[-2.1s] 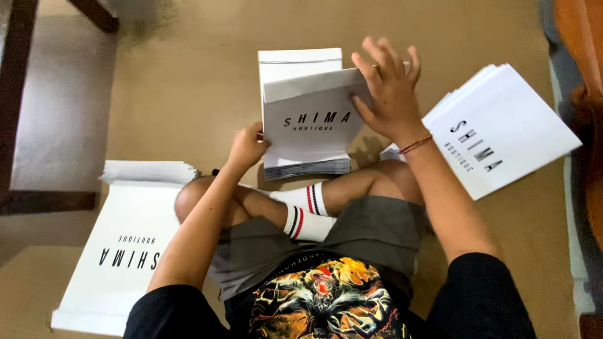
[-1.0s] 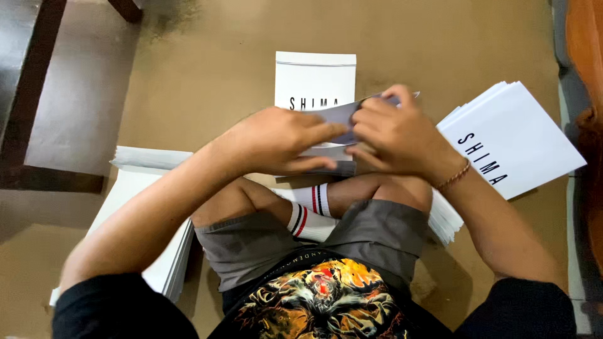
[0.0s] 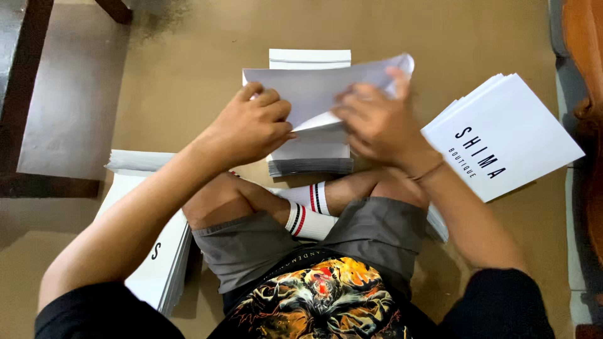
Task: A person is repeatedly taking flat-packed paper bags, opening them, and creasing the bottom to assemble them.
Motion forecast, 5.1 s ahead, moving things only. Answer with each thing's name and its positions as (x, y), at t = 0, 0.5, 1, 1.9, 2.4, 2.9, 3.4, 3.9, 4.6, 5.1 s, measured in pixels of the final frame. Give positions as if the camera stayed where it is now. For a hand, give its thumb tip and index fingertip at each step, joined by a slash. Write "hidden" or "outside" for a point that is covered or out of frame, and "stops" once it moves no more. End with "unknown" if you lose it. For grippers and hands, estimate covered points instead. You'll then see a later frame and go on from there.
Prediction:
white SHIMA paper bag: (320, 102) (303, 91) (320, 112) (338, 105) (340, 119) (322, 118) (320, 111) (333, 125) (369, 139) (417, 107)
left hand: (294, 138)/(285, 131) (288, 123)/(282, 119) (292, 99)/(296, 127) (314, 104)/(295, 71) (276, 97)/(268, 93) (292, 129)/(302, 147) (326, 127)/(298, 147) (345, 177)/(313, 159) (298, 133)/(298, 135) (284, 120)/(259, 72)
right hand: (344, 127)/(338, 117) (341, 113)/(349, 115) (337, 171)/(343, 121) (343, 125)/(343, 133) (382, 115)/(391, 116) (334, 165)/(352, 123) (328, 150)/(357, 159) (350, 149)/(374, 163) (425, 111)/(435, 118) (434, 129)/(447, 119)

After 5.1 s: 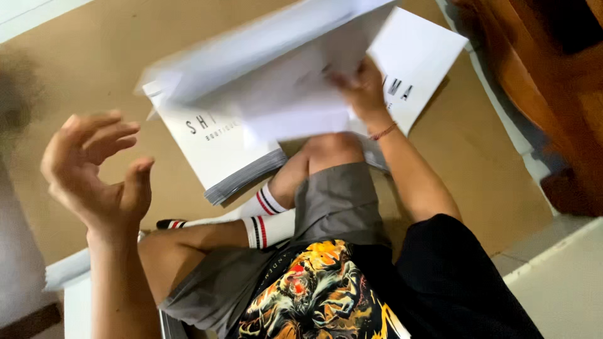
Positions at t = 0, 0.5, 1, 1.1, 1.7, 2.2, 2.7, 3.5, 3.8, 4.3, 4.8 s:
white SHIMA paper bag: (283, 80) (387, 79) (385, 81) (386, 82) (367, 81) stops
white SHIMA paper bag: (215, 130) (215, 130) (215, 130) (215, 130) (219, 127) (205, 153) (213, 150) (201, 140) (196, 131) (187, 135) (202, 141)
left hand: (137, 170)/(70, 140) (208, 162)/(183, 157) (203, 166)/(187, 163) (198, 165)/(190, 164) (190, 182)/(188, 176) (178, 160)/(156, 145) (152, 144)/(156, 146) (141, 177)/(137, 156) (184, 185)/(171, 181) (152, 166)/(148, 178) (145, 153)/(160, 175)
right hand: (327, 85)/(335, 69) (402, 115)/(415, 98) (405, 117)/(417, 100) (400, 117)/(413, 105) (234, 103)/(207, 47) (230, 115)/(216, 124) (231, 180)/(245, 171) (247, 119)/(236, 108) (230, 145)/(213, 133) (226, 111)/(230, 120) (220, 175)/(183, 99)

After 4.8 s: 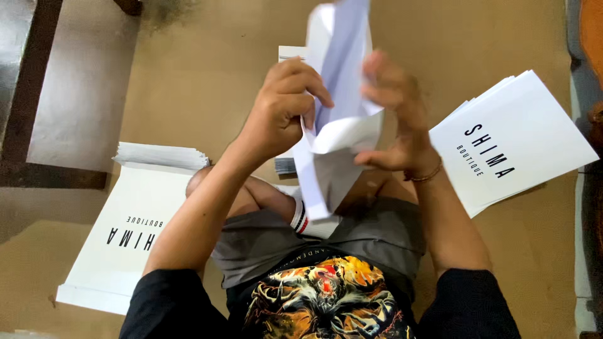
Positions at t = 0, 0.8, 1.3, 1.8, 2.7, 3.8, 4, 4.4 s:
white SHIMA paper bag: (337, 118) (359, 111) (406, 108) (330, 97) (333, 114) (377, 164) (393, 126) (523, 127)
left hand: (299, 103)/(303, 126) (360, 156)/(322, 152) (351, 139)/(357, 130) (336, 115)/(352, 119) (343, 138)/(309, 144) (317, 153)/(298, 151) (274, 120)/(261, 128) (298, 105)/(299, 94)
right hand: (355, 154)/(375, 79) (361, 125)/(391, 148) (359, 135)/(369, 131) (348, 138)/(384, 150) (348, 150)/(369, 157) (433, 134)/(478, 141) (423, 140)/(444, 116) (538, 166)/(569, 155)

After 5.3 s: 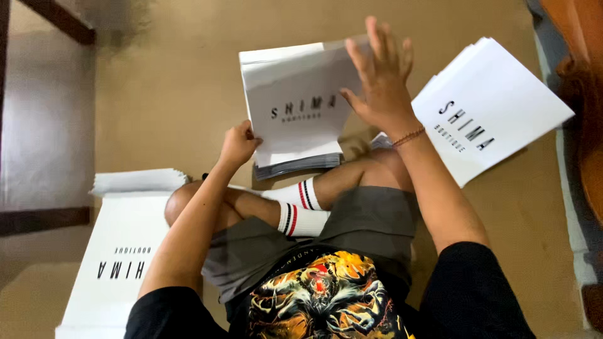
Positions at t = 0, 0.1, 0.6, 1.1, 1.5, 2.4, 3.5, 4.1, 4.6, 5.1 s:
white SHIMA paper bag: (301, 105) (296, 115) (292, 126) (279, 133) (300, 124) (292, 100) (295, 111) (313, 95) (360, 96) (296, 86)
left hand: (260, 141)/(253, 134) (258, 144)/(256, 127) (254, 129)/(267, 106) (238, 116)/(259, 88) (279, 143)/(279, 127) (265, 139)/(254, 131) (280, 172)/(276, 138) (303, 128)/(278, 142) (303, 137)/(301, 129) (285, 120)/(301, 121)
right hand: (346, 84)/(354, 36) (334, 82)/(322, 47) (332, 119)/(313, 92) (311, 142)/(296, 123) (314, 141)/(329, 135) (319, 120)/(316, 110) (318, 153)/(329, 135) (302, 139)/(335, 135) (314, 132)/(333, 129) (303, 133)/(311, 131)

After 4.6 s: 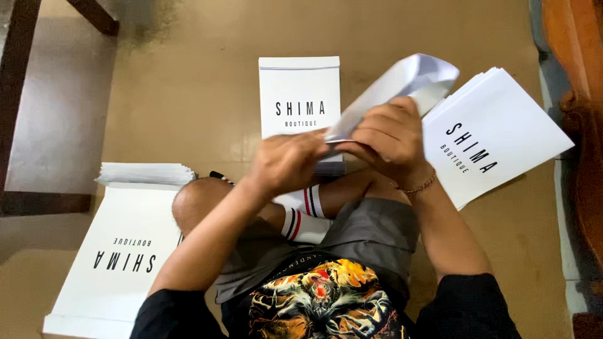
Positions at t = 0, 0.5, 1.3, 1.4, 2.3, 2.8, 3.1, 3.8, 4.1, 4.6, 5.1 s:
white SHIMA paper bag: (382, 111) (323, 97) (295, 106) (297, 111) (323, 119) (326, 142) (335, 145) (483, 148) (479, 143) stops
white SHIMA paper bag: (301, 110) (301, 110) (301, 110) (301, 110) (301, 110) (301, 110) (301, 110) (301, 110) (301, 110) (301, 106) (297, 125)
left hand: (325, 145)/(323, 138) (308, 128)/(324, 130) (298, 116)/(295, 106) (303, 101)/(282, 117) (314, 132)/(297, 112) (297, 145)/(297, 143) (287, 135)/(277, 143) (273, 140)/(262, 129) (268, 149)/(257, 140) (257, 142)/(256, 137) (264, 140)/(235, 97)
right hand: (336, 141)/(354, 140) (328, 142)/(336, 140) (314, 116)/(330, 107) (316, 115)/(333, 115) (332, 147)/(345, 156) (380, 121)/(387, 122) (400, 140)/(425, 136) (494, 178)/(519, 172) (485, 169)/(526, 174) (344, 129)/(342, 109) (353, 89)/(336, 77)

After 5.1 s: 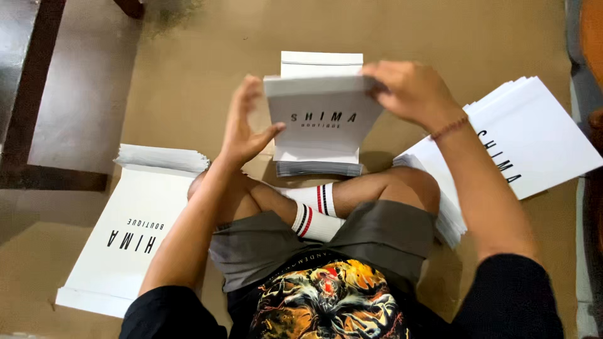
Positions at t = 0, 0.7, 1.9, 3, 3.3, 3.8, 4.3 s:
white SHIMA paper bag: (322, 117) (323, 137) (334, 117) (351, 102) (358, 116) (372, 100) (414, 110)
left hand: (287, 129)/(261, 83) (303, 115)/(313, 114) (276, 119)/(296, 105) (316, 86)/(319, 117) (329, 161)/(338, 131) (364, 150)/(330, 156) (362, 136)/(364, 128)
right hand: (383, 83)/(366, 70) (353, 149)/(351, 129) (380, 131)/(383, 108) (372, 138)/(434, 52) (375, 174)/(382, 133) (370, 118)/(394, 148) (366, 134)/(374, 131)

